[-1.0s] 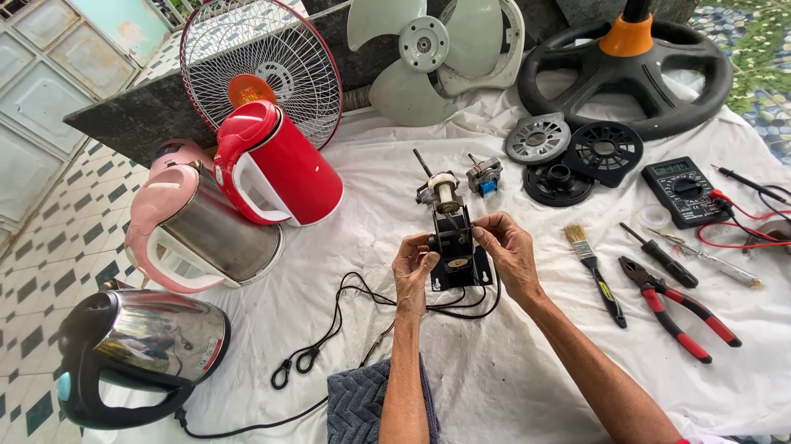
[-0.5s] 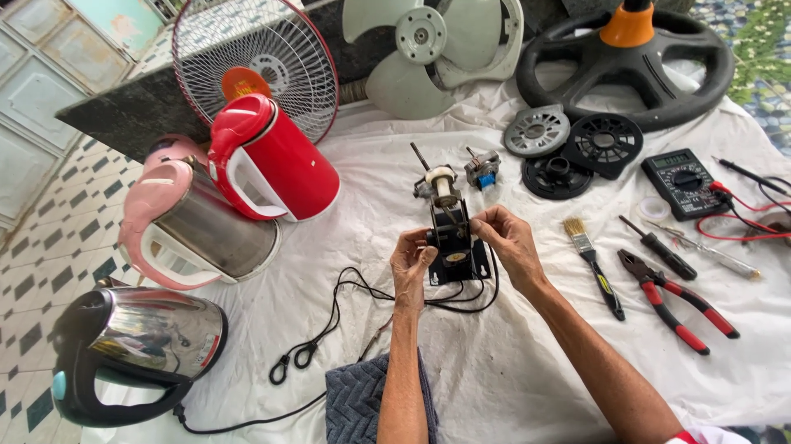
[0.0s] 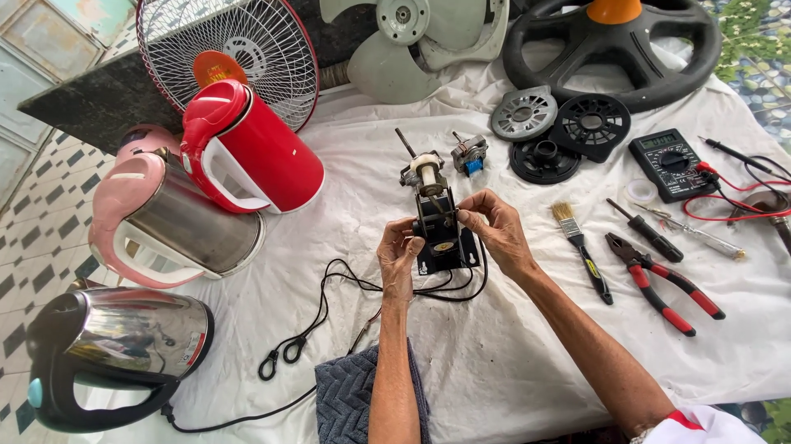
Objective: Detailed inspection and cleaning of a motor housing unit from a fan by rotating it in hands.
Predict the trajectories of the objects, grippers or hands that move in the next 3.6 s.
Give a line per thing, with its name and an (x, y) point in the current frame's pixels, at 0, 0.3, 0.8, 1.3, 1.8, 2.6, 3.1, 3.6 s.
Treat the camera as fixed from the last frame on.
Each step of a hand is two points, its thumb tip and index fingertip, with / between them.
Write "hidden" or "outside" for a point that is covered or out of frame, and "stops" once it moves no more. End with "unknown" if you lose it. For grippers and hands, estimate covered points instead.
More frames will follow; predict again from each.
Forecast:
left hand: (426, 236)/(415, 221) (424, 232)/(413, 215) (424, 236)/(414, 217) (424, 236)/(417, 219) (423, 236)/(416, 219) (411, 232)/(411, 220) (460, 253)/(418, 213) (456, 247)/(420, 219)
right hand: (458, 212)/(461, 206) (459, 210)/(462, 203) (457, 215)/(461, 209) (456, 209)/(459, 213) (455, 209)/(459, 214) (477, 215)/(474, 211) (473, 226)/(466, 216) (466, 229)/(468, 211)

